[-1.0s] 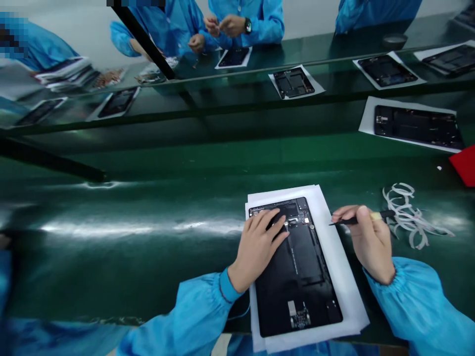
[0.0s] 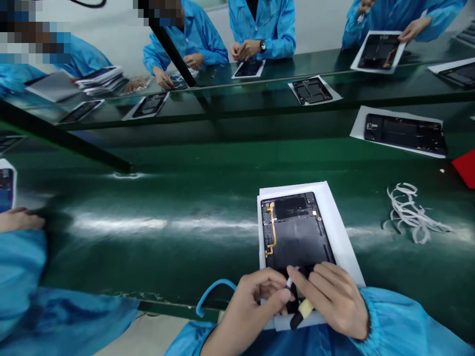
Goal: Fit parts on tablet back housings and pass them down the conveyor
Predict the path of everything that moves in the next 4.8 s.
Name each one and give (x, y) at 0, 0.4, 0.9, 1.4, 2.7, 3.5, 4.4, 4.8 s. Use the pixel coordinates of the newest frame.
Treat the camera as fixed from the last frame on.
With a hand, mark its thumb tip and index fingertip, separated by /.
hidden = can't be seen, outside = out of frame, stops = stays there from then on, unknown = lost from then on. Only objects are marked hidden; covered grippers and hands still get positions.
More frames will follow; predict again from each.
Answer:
black tweezers with yellow tape band: (303, 311) (336, 328) (353, 255) (443, 224) (328, 263) (325, 263) (310, 236) (310, 237)
white adhesive backing strip: (289, 283) (315, 274) (325, 266) (411, 210) hidden hidden hidden hidden
left hand: (291, 290)/(288, 294) (308, 287)/(318, 298) unknown
right hand: (307, 290)/(289, 270) (338, 308)/(316, 280) (348, 254)/(336, 251) (426, 223)/(430, 219) (327, 257)/(313, 251) (327, 256)/(313, 250) (318, 235)/(299, 218) (318, 234)/(300, 219)

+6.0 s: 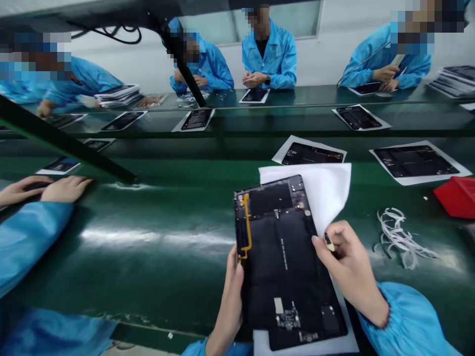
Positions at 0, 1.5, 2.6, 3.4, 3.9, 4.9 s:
black tweezers with yellow tape band: (329, 243) (338, 216) (336, 234) (337, 229) (339, 225) (337, 223)
black tablet back housing: (284, 255) (224, 156) stops
black tablet back housing: (312, 156) (296, 161) (297, 256) stops
white foam sheet: (301, 247) (224, 156) stops
white foam sheet: (309, 153) (294, 159) (298, 272) stops
left hand: (237, 260)/(248, 249) (273, 152)/(269, 149) (300, 354)/(312, 352) (305, 223)/(306, 227) stops
right hand: (316, 238)/(329, 245) (331, 213)/(332, 221) (322, 236)/(325, 238) (322, 226)/(324, 228) (322, 222)/(327, 225) (319, 222)/(323, 223)

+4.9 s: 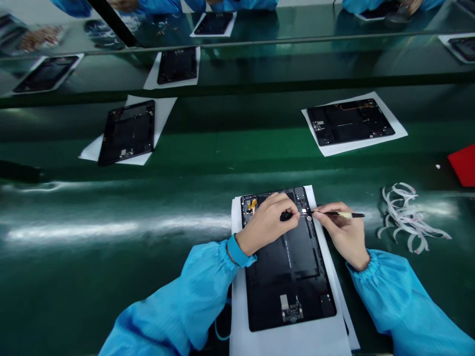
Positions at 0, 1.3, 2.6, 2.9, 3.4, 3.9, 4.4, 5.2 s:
black tweezers with yellow tape band: (338, 214) (340, 215) outside outside outside (444, 243) (326, 278) (306, 295)
white adhesive backing strip: hidden hidden (285, 342) (305, 326) (311, 311) (378, 213) hidden hidden
left hand: (295, 215)/(295, 219) (296, 215)/(294, 220) outside/(275, 344) (311, 355)/(310, 354) outside/(316, 349) unknown
right hand: (315, 213)/(320, 213) (317, 218)/(323, 218) (306, 339)/(283, 316) outside/(304, 348) outside/(320, 328) (401, 232)/(396, 227) (334, 262)/(318, 250) (304, 271)/(290, 255)

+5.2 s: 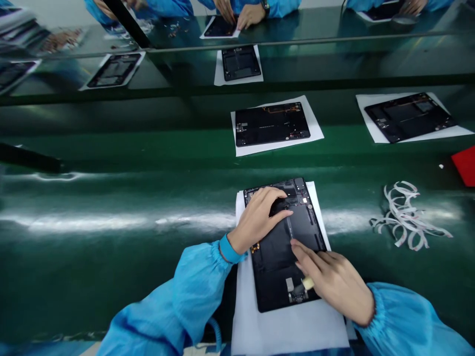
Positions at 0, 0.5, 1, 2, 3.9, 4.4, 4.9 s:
black tweezers with yellow tape band: (306, 285) (327, 229) (344, 236) (333, 202) (341, 230) (347, 234) (341, 231)
black tablet back housing: (289, 242) (291, 241) (281, 256) (157, 116) (120, 128) stops
white foam sheet: (288, 262) (289, 264) (275, 270) (150, 125) (112, 134) stops
left hand: (290, 210)/(286, 201) (244, 273)/(241, 275) (224, 276)/(228, 273) (175, 117)/(169, 115) outside/(306, 351) (306, 223)/(309, 222) (300, 224)/(302, 227)
right hand: (304, 262)/(291, 247) (321, 228)/(324, 233) (319, 235)/(324, 245) (321, 201)/(318, 205) (329, 234)/(327, 223) (325, 230)/(323, 235) (320, 228)/(324, 230)

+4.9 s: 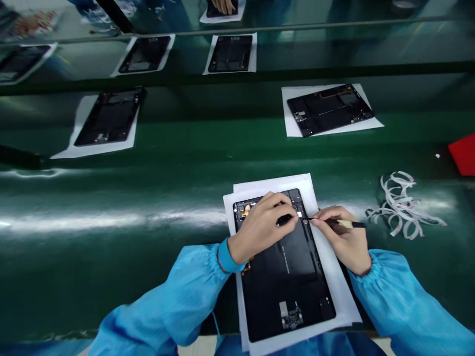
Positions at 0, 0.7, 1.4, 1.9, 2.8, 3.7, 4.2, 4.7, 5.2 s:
black tweezers with yellow tape band: (338, 222) (333, 216) (333, 219) (338, 220) (303, 324) outside (403, 274) (355, 272) (321, 270)
white adhesive backing strip: hidden hidden hidden hidden (274, 314) (298, 296) (339, 286) hidden hidden
left hand: (296, 217)/(298, 220) (289, 221)/(293, 224) (291, 217)/(293, 219) (292, 217)/(296, 216) (273, 349)/(276, 324) (291, 347)/(303, 318) unknown
right hand: (316, 220)/(320, 222) (310, 216)/(315, 218) (310, 219)/(315, 222) (317, 221)/(324, 221) (287, 304)/(273, 294) (338, 355)/(307, 320) (362, 264)/(359, 260) unknown

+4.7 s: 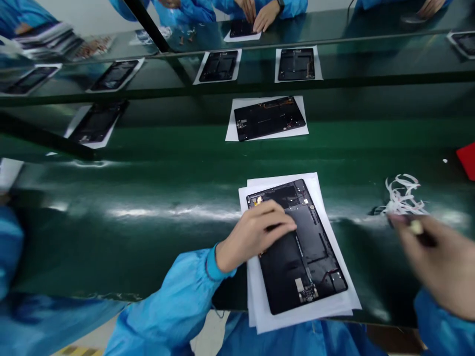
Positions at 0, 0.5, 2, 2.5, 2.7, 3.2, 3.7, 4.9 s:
black tweezers with yellow tape band: (355, 260) (324, 259) (280, 116) (301, 76) (387, 1) (431, 36) outside (349, 219)
black tablet back housing: (295, 244) (295, 244) (288, 235) (257, 217) (212, 140) (222, 97) (210, 111) (210, 111)
black tablet back housing: (269, 118) (269, 118) (237, 116) (258, 100) (329, 43) (337, 111) (353, 254) (300, 263)
white foam sheet: (298, 248) (298, 248) (284, 234) (252, 213) (209, 141) (214, 103) (205, 115) (205, 115)
white foam sheet: (266, 119) (266, 119) (233, 118) (257, 104) (330, 41) (336, 106) (347, 237) (295, 266)
left hand: (292, 230)/(295, 230) (292, 211)/(291, 211) (251, 254)/(258, 261) (222, 213)/(216, 212) (189, 140)/(185, 141) (220, 107)/(223, 103) (266, 239)/(294, 211) (309, 213)/(309, 212)

